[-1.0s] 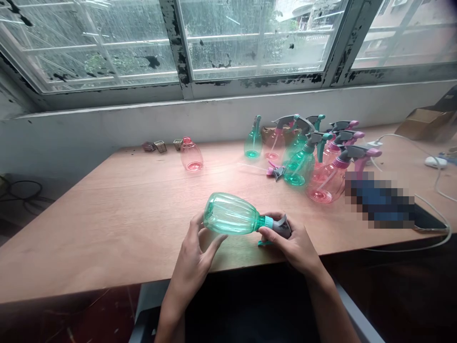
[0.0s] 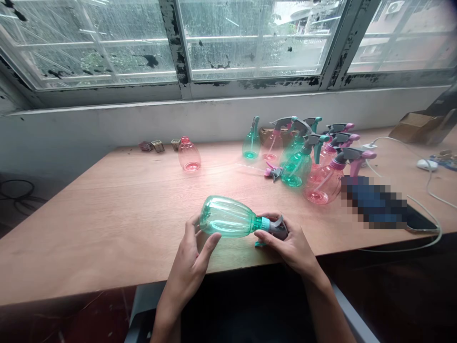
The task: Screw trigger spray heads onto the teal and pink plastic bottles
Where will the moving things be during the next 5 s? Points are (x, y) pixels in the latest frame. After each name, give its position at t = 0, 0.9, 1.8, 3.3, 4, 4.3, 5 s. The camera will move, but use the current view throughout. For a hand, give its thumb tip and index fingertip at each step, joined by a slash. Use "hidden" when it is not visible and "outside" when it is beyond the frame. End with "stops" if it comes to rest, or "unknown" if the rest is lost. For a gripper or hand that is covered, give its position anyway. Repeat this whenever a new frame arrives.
left hand: (216, 231)/(208, 216) (222, 236)/(211, 217) (223, 234)/(214, 217) (225, 235)/(215, 215) stops

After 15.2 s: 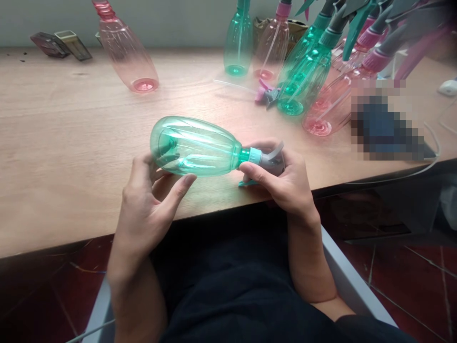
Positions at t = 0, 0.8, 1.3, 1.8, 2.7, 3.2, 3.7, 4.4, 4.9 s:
left hand: (195, 179)/(174, 151) (196, 180)/(175, 151) (197, 179)/(176, 150) (197, 179)/(178, 151) (188, 179)/(172, 154) (185, 178)/(170, 153) (189, 183)/(163, 155) (185, 177)/(170, 154) (188, 179)/(171, 152)

